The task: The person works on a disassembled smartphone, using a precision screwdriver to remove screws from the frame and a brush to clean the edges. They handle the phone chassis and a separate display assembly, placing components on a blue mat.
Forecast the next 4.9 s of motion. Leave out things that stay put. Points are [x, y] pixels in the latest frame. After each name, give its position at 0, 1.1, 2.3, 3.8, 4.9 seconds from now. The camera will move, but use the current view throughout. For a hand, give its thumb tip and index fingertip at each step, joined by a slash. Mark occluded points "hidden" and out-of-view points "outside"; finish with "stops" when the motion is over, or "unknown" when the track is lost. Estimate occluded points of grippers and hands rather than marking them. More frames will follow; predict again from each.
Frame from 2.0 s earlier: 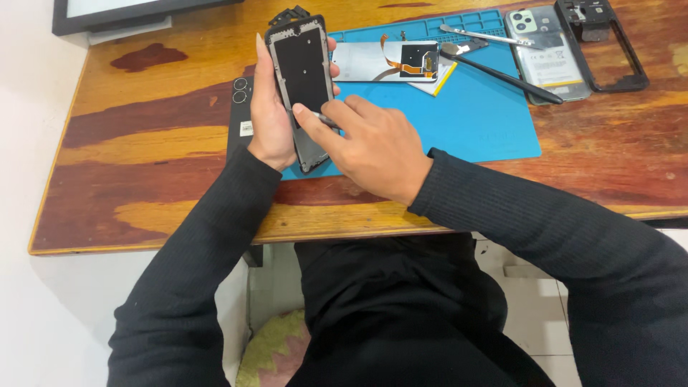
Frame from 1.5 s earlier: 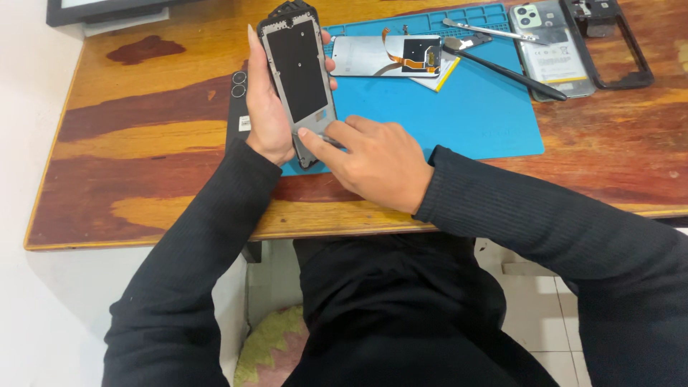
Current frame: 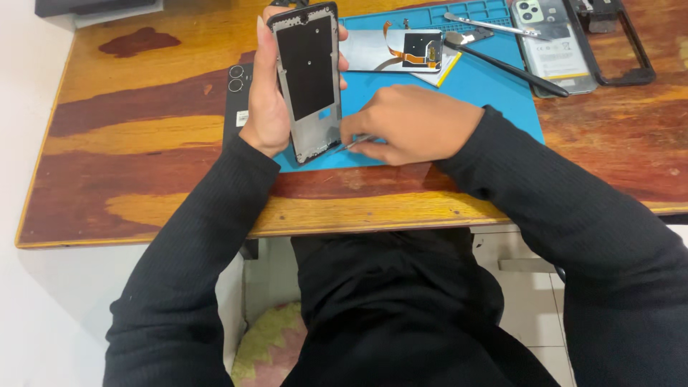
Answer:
silver precision screwdriver: [360, 141] [367, 130] [338, 155] [357, 143] [363, 45]
left hand: [255, 31]/[328, 29] [253, 35]/[328, 32] [248, 32]/[322, 23] [256, 38]/[316, 28] [265, 27]/[307, 16]
right hand: [358, 150]/[350, 142] [362, 144]/[351, 137] [333, 163]/[325, 158] [347, 156]/[342, 154] [354, 45]/[332, 2]

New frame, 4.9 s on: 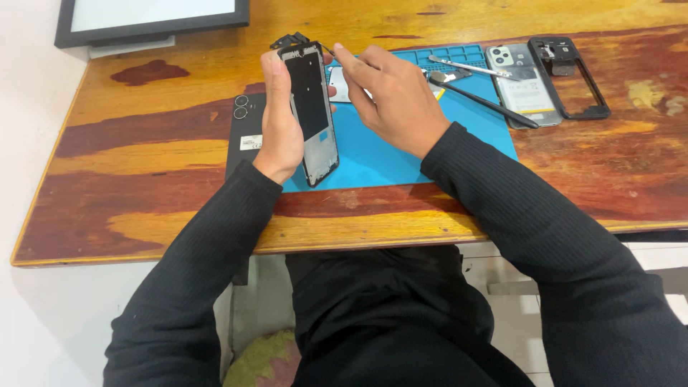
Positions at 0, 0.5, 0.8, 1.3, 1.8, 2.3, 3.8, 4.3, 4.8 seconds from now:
black and silver phone chassis: [311, 112] [318, 114] [326, 115] [316, 112] [316, 113] [317, 113] [318, 113] [327, 109] [326, 109]
silver precision screwdriver: [360, 82] [363, 100] [368, 83] [379, 49] [394, 80] [372, 90] [374, 98] [373, 117] [392, 96]
left hand: [274, 63]/[310, 55] [286, 69]/[306, 73] [298, 81]/[319, 79] [281, 64]/[313, 60] [281, 63]/[318, 37] [284, 65]/[319, 40] [289, 69]/[308, 39] [306, 74]/[327, 49] [305, 69]/[331, 62]
right hand: [352, 81]/[334, 45] [354, 95]/[342, 71] [346, 130]/[351, 128] [397, 64]/[369, 37] [366, 66]/[379, 58] [346, 80]/[344, 54] [346, 83]/[340, 75] [348, 113]/[345, 107] [361, 83]/[354, 75]

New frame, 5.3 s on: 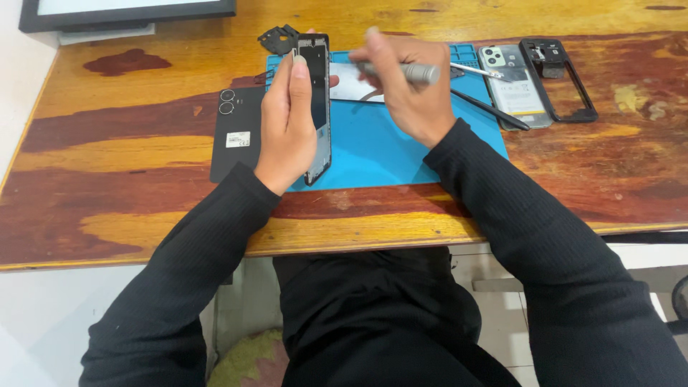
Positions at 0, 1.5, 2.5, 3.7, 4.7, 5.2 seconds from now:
black and silver phone chassis: [318, 108] [312, 104] [305, 103] stops
silver precision screwdriver: [400, 72] [365, 117] [367, 185] [365, 190] [360, 184] [352, 165]
left hand: [300, 67]/[324, 50] [289, 65]/[303, 87] [274, 59]/[309, 69] [269, 57]/[302, 68] [269, 55]/[304, 75] [273, 61]/[305, 76]
right hand: [373, 42]/[356, 58] [341, 108]/[330, 100] [345, 180]/[349, 170] [345, 180]/[352, 173] [337, 170]/[346, 165] [334, 158]/[339, 149]

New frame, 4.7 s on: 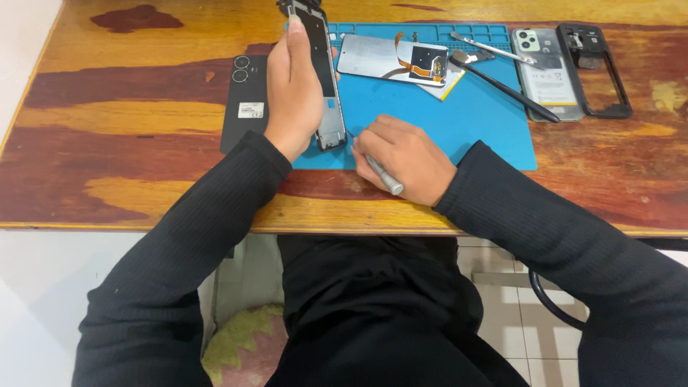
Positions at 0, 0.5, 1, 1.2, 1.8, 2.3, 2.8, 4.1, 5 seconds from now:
silver precision screwdriver: [378, 170] [371, 149] [369, 131] [371, 142] [398, 96] [402, 118] [394, 127] [374, 111] [385, 74]
left hand: [294, 25]/[327, 51] [297, 32]/[327, 52] [297, 28]/[318, 53] [297, 30]/[316, 50] [303, 27]/[322, 17] [302, 32]/[325, 26] [302, 33]/[320, 20] [300, 37]/[320, 51] [313, 45]/[336, 47]
right hand: [355, 154]/[365, 149] [353, 142]/[359, 132] [348, 124]/[353, 112] [350, 127]/[355, 120] [368, 88]/[383, 90] [389, 113]/[376, 104] [381, 124]/[370, 112] [362, 106]/[355, 83] [370, 68]/[370, 37]

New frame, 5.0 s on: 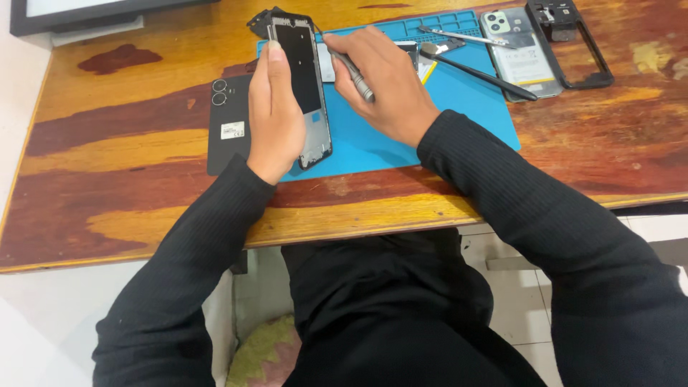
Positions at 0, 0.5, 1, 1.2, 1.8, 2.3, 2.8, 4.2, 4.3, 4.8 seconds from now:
black and silver phone chassis: [305, 91] [299, 94] [262, 54] [257, 36] [243, 22] [239, 28] [252, 40] stops
silver precision screwdriver: [351, 72] [374, 53] [480, 17] [493, 24] [419, 25] [376, 74] hidden [367, 105] [368, 104] [403, 56]
black cleaning brush: [477, 74] [477, 74] [486, 85] [477, 84] [417, 47] [393, 101] [364, 104] [379, 127] [379, 128] [416, 82]
left hand: [275, 54]/[302, 51] [264, 48]/[303, 52] [208, 0]/[263, 3] outside outside outside outside outside stops
right hand: [337, 68]/[330, 38] [346, 45]/[343, 23] [465, 58]/[468, 45] [477, 44]/[484, 34] [419, 55]/[422, 51] [391, 110]/[388, 101] [361, 112]/[359, 104] [384, 136]/[378, 132] [384, 135]/[382, 132] [409, 87]/[410, 82]

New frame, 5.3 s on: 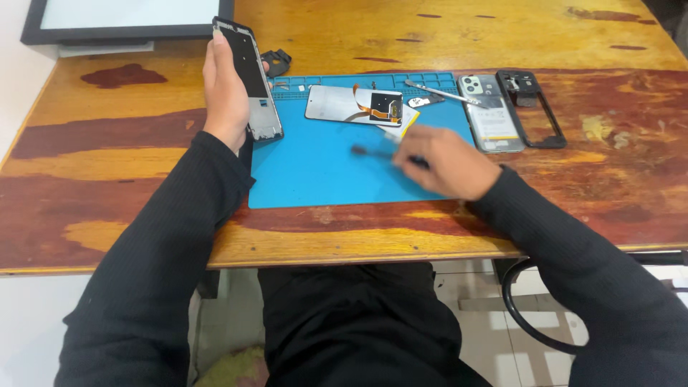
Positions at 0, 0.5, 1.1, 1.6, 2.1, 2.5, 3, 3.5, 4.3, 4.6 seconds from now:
silver precision screwdriver: [393, 138] [411, 169] [413, 160] [357, 180] [353, 146] [340, 140] [334, 146] [346, 169] [372, 178] [397, 154]
black cleaning brush: [402, 159] [413, 193] [410, 185] [358, 200] [357, 169] [346, 163] [343, 167] [349, 187] [372, 198] [393, 176]
left hand: [217, 38]/[244, 39] [220, 35]/[246, 41] [221, 35]/[246, 40] [223, 32]/[246, 32] [229, 34]/[253, 34] [232, 37]/[255, 36] [229, 36]/[253, 34] [229, 34]/[256, 37] [235, 37]/[259, 32] [232, 38]/[260, 33]
right hand: [404, 167]/[401, 161] [416, 200]/[419, 198] [408, 186]/[413, 184] [361, 207]/[362, 201] [363, 178]/[358, 171] [347, 171]/[347, 163] [341, 176]/[340, 168] [350, 196]/[352, 186] [374, 204]/[377, 195] [392, 181]/[398, 174]

